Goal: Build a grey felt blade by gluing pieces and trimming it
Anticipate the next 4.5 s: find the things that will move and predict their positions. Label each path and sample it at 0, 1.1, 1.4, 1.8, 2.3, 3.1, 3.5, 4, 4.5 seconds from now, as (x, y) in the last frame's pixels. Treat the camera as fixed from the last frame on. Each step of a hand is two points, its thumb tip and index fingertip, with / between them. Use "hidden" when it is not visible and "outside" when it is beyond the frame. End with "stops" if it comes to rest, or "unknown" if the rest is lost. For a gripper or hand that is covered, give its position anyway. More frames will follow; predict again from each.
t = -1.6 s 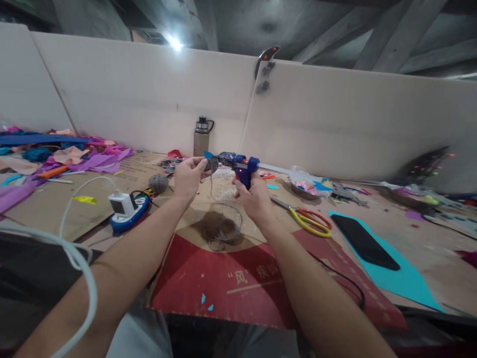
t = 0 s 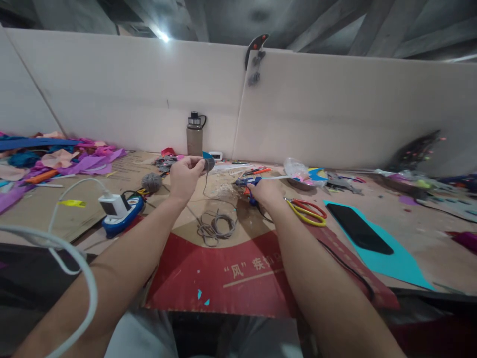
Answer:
grey curved blade with blue tip: (209, 162) (216, 167) (218, 172) (221, 174) (223, 175) (225, 178) (225, 178) (226, 178) (232, 178)
blue hot glue gun: (251, 185) (266, 191) stops
left hand: (205, 160)/(205, 161) (213, 165)/(213, 165) (216, 166)/(215, 168) (219, 168)/(217, 171) (221, 169)/(218, 172) (223, 171)/(221, 173) (222, 172)/(220, 173) (225, 171)/(224, 172) (230, 176)/(230, 169)
right hand: (247, 185)/(254, 189) (222, 172)/(226, 170) (228, 168)/(227, 170) (230, 166)/(227, 169) (229, 167)/(227, 169) (230, 175)/(239, 176) (229, 179)/(236, 179) (225, 177)/(231, 178) (228, 170)/(234, 174)

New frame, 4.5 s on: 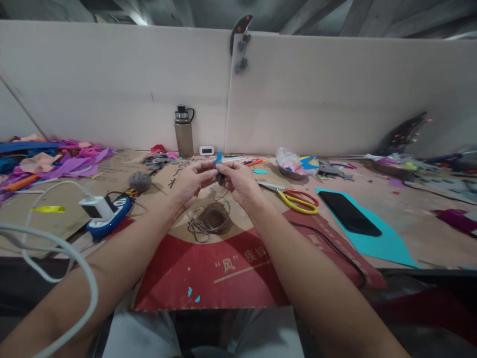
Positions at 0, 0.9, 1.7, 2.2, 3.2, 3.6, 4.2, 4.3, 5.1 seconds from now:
grey curved blade with blue tip: (220, 173) (208, 179) (202, 179) (203, 181) (205, 184) (210, 177) stops
left hand: (218, 170)/(218, 163) (209, 162)/(209, 163) (204, 160)/(201, 161) (207, 161)/(204, 164) (211, 163)/(208, 163) (206, 160)/(203, 163) (216, 172)/(216, 166) (214, 171)/(215, 165) (215, 165)/(215, 165)
right hand: (215, 164)/(222, 168) (211, 168)/(218, 172) (213, 165)/(218, 170) (216, 163)/(216, 167) (214, 162)/(216, 166) (221, 160)/(220, 163) (214, 166)/(211, 168) (213, 167)/(210, 168) (216, 164)/(217, 166)

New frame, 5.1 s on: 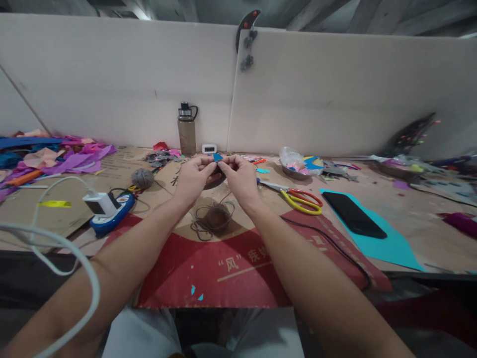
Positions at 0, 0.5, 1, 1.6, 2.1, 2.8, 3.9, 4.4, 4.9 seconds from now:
grey curved blade with blue tip: (216, 174) (192, 157) (161, 149) (178, 147) (191, 152) (197, 158) stops
blue hot glue gun: (258, 182) (258, 182) (258, 182) (245, 181) (242, 152) (227, 156) (228, 154) (230, 153) hidden
left hand: (220, 163)/(219, 163) (188, 148)/(186, 150) (150, 141)/(148, 143) (169, 141)/(168, 143) (184, 146)/(183, 148) (194, 151)/(193, 152) stops
right hand: (220, 162)/(220, 164) (212, 169)/(214, 174) (260, 143)/(254, 153) (244, 184)/(249, 189) (237, 170)/(237, 157) (223, 173)/(218, 158) (224, 170)/(221, 153) (226, 168)/(225, 146) unknown

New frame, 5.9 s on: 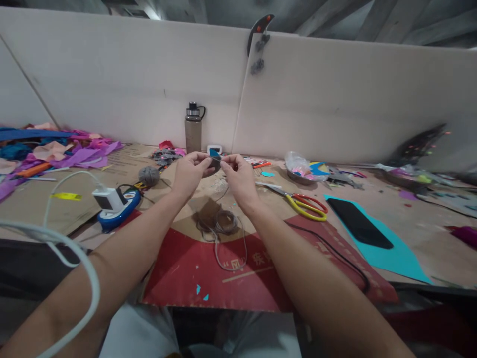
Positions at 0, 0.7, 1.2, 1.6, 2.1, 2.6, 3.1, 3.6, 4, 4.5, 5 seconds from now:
grey curved blade with blue tip: (213, 164) (220, 166) (223, 167) (222, 173) (221, 173) (227, 168) (219, 174) (218, 175) (215, 176) (185, 161) (193, 170)
blue hot glue gun: hidden (233, 179) (233, 179) (233, 179) (233, 179) (233, 179) (233, 179) (233, 179) (233, 179) (233, 179) (244, 177)
left hand: (213, 158)/(211, 159) (219, 161)/(217, 161) (220, 162)/(218, 161) (220, 165)/(219, 164) (220, 162)/(218, 161) (229, 168)/(229, 162) (221, 159)/(220, 161) (223, 159)/(221, 158) (220, 158)/(217, 159) (181, 140)/(182, 145) (195, 148)/(195, 152)
right hand: (223, 161)/(223, 162) (230, 156)/(230, 159) (228, 159)/(226, 161) (228, 168)/(231, 168) (223, 165)/(227, 167) (225, 161)/(232, 168) stops

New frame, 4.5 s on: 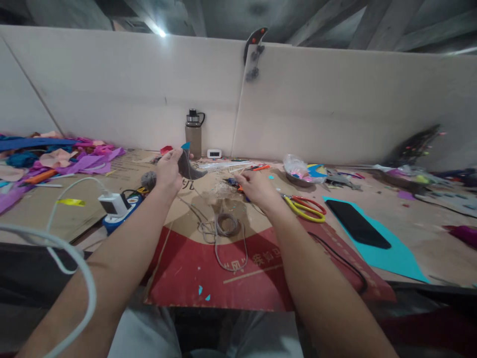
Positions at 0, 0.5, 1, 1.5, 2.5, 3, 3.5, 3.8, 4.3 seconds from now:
grey curved blade with blue tip: (186, 166) (194, 174) (193, 176) (194, 177) (193, 177) (192, 175) (203, 175) (215, 179) (214, 181)
blue hot glue gun: (237, 183) (243, 181) (237, 156) (233, 160) (232, 160) (238, 161) (238, 186) (230, 185) (230, 185)
left hand: (182, 146)/(183, 151) (195, 154)/(195, 157) (195, 155)/(193, 157) (198, 156)/(197, 160) (196, 154)/(195, 156) (194, 152)/(193, 157) (208, 159)/(207, 160) (219, 164)/(220, 165) (219, 163)/(218, 164)
right hand: (236, 176)/(241, 188) (244, 187)/(246, 189) (236, 176)/(235, 161) (233, 177)/(231, 161) (233, 176)/(230, 158) (239, 179)/(236, 165) (239, 177)/(245, 178) (216, 172)/(221, 177) (227, 168)/(228, 169)

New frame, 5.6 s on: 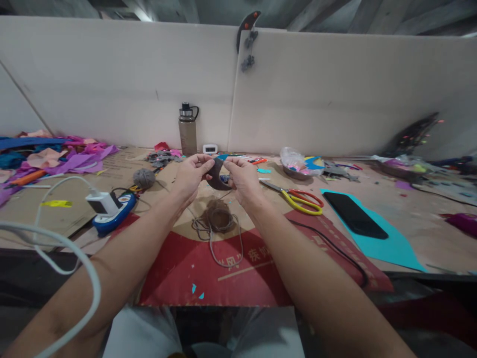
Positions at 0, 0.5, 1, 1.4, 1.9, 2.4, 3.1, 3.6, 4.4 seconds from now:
grey curved blade with blue tip: (214, 174) (213, 172) (212, 175) (221, 174) (217, 174) (219, 174) (213, 166) (180, 148) (210, 160)
loose grey yarn strand: (218, 223) (218, 222) (218, 222) (218, 222) (217, 222) (217, 222) (216, 221) (206, 217) (209, 215)
left hand: (216, 161)/(211, 160) (215, 157)/(214, 162) (213, 158)/(211, 160) (221, 167)/(221, 161) (219, 164)/(222, 160) (221, 165)/(221, 163) (211, 157)/(209, 158) (164, 136)/(163, 140) (202, 151)/(202, 152)
right hand: (225, 161)/(224, 162) (221, 163)/(222, 164) (219, 164)/(221, 167) (219, 161)/(219, 163) (221, 161)/(222, 162) (224, 160)/(222, 161) (218, 165)/(225, 155) (203, 210)/(208, 218) (213, 167)/(227, 160)

